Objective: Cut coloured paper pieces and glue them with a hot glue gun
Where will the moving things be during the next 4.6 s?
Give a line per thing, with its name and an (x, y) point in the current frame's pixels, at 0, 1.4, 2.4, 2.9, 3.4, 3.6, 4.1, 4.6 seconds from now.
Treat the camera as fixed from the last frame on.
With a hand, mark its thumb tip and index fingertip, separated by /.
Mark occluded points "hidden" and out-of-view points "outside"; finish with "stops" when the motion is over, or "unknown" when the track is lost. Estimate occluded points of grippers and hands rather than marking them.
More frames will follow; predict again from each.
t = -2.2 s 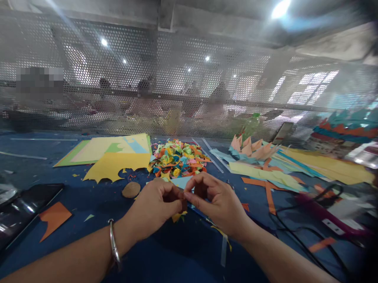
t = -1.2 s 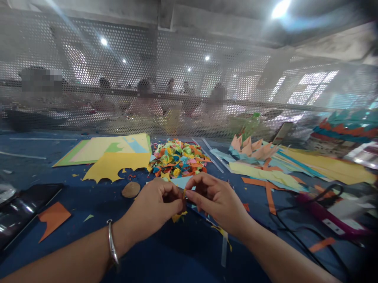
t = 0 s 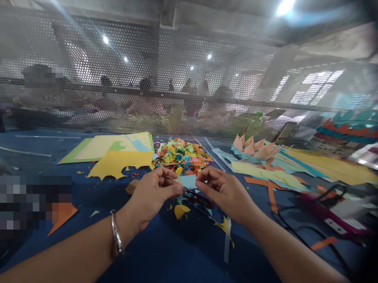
thin blue paintbrush: hidden hidden (232, 175) (203, 168) (194, 168) (194, 168) (196, 169) (199, 169)
folded yellow and blue paper ornament: (181, 211) (181, 211) (209, 190) (190, 179) (185, 178) (184, 180) (186, 181) (189, 181)
left hand: (186, 186)/(177, 179) (183, 184)/(177, 181) (174, 175)/(168, 177) (176, 175)/(170, 177) (181, 179)/(174, 181) (181, 180)/(173, 182) (173, 169)/(174, 182) (181, 175)/(177, 188)
right hand: (198, 185)/(198, 186) (218, 211)/(220, 218) (222, 179)/(221, 182) (213, 161)/(210, 167) (207, 159)/(203, 166) (205, 159)/(202, 167) (207, 159)/(205, 168) (209, 161)/(206, 170)

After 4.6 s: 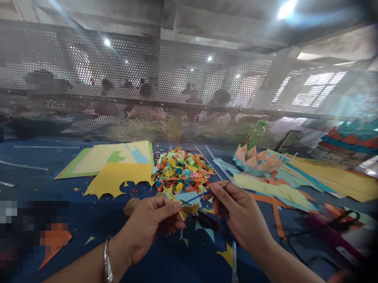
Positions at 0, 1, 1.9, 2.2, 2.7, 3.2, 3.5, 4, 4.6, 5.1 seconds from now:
thin blue paintbrush: (202, 195) hidden (212, 205) (213, 206) (213, 206) (212, 206) (213, 204) (214, 206) stops
narrow yellow paper strip: (181, 215) (176, 205) (185, 219) (185, 217) (184, 218) (182, 210) (182, 211) (183, 212) stops
folded yellow and blue paper ornament: (191, 209) (206, 239) stops
left hand: (182, 202)/(178, 216) (177, 195)/(175, 203) (190, 211)/(186, 221) (190, 211)/(184, 215) (188, 214)/(183, 210) (182, 202)/(183, 201) (184, 205)/(182, 201) (186, 212)/(181, 205) (187, 217)/(183, 207) (188, 216)/(183, 209)
right hand: (213, 185)/(209, 194) (200, 197)/(198, 209) (205, 194)/(208, 211) (205, 195)/(208, 211) (206, 197)/(209, 210) (205, 197)/(209, 212) (207, 197)/(209, 210) (204, 199)/(208, 210) (202, 201)/(208, 213) (202, 202)/(207, 214)

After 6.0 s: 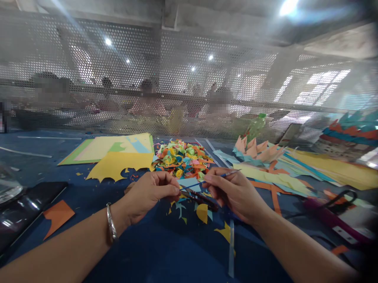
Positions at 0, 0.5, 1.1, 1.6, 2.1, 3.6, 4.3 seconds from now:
thin blue paintbrush: (210, 180) (216, 175) (187, 222) (184, 239) stops
narrow yellow paper strip: (181, 189) (175, 183) (172, 181) (176, 183) (179, 186) (187, 197) (181, 192)
left hand: (182, 190)/(178, 189) (176, 178)/(171, 179) (180, 189)/(178, 178) (182, 188)/(177, 179) (189, 188)/(183, 186) (191, 207)/(188, 199) (193, 202)/(183, 176)
right hand: (205, 176)/(209, 189) (209, 172)/(213, 184) (185, 219)/(188, 222) (189, 204)/(189, 208) (193, 193)/(189, 196) (194, 189)/(193, 194) (192, 198)/(185, 198)

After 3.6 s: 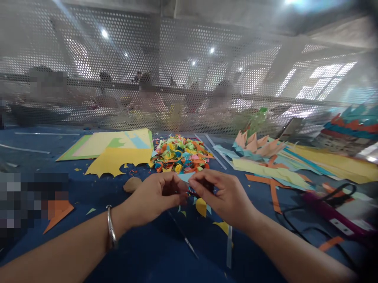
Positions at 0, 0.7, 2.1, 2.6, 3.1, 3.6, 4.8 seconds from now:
narrow yellow paper strip: (185, 191) (179, 187) (183, 190) (180, 185) (177, 182) (185, 190) hidden
left hand: (189, 201)/(186, 194) (191, 196)/(181, 171) (189, 191)/(181, 186) (187, 195)/(181, 183) (188, 198)/(180, 183) (186, 196)/(180, 185) (179, 198)/(180, 194)
right hand: (193, 183)/(192, 189) (190, 193)/(183, 192) (191, 193)/(185, 193) (191, 196)/(184, 194) (192, 196)/(189, 198) (190, 194)/(190, 198) (203, 181)/(204, 187)

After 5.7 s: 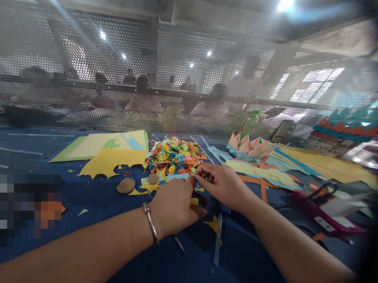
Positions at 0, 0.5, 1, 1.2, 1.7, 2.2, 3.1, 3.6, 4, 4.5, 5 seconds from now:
folded yellow and blue paper ornament: (194, 203) (172, 184) (178, 183) (177, 184) (180, 185) (181, 187) (179, 195) (178, 191) (175, 200) (171, 217) (178, 194)
left hand: (204, 211)/(196, 194) (183, 194)/(183, 178) (176, 188)/(178, 177) (176, 189)/(177, 178) (178, 182)/(178, 175) (178, 185)/(177, 183) (178, 194)/(175, 193) (177, 189)/(175, 187) (178, 197)/(178, 190) (179, 210)/(181, 199) (170, 190)/(174, 193)
right hand: (198, 178)/(198, 183) (195, 176)/(197, 181) (186, 185)/(187, 190) (185, 185)/(186, 190) (185, 185)/(186, 190) (186, 187)/(187, 191) (188, 195)/(187, 199) (188, 195)/(184, 198) (184, 205)/(179, 206) (182, 220)/(171, 218) (189, 197)/(183, 196)

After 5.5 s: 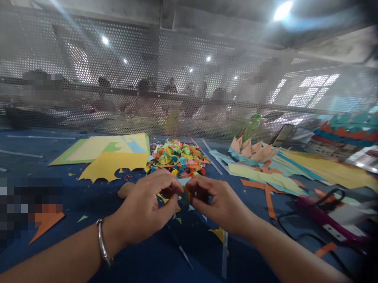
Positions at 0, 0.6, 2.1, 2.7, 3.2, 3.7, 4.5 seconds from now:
folded yellow and blue paper ornament: (185, 197) (185, 196) (183, 199) (185, 199) (182, 199) (181, 201) (170, 184)
left hand: (178, 196)/(183, 197) (184, 204)/(182, 200) (175, 200)/(181, 201) (177, 198)/(181, 204) (176, 198)/(179, 206) (176, 199)/(179, 207) (167, 178)/(168, 180)
right hand: (194, 201)/(189, 200) (192, 200)/(188, 201) (191, 201)/(184, 204) (191, 197)/(191, 204) (190, 198)/(185, 204) (190, 199)/(186, 207) (232, 204)/(228, 200)

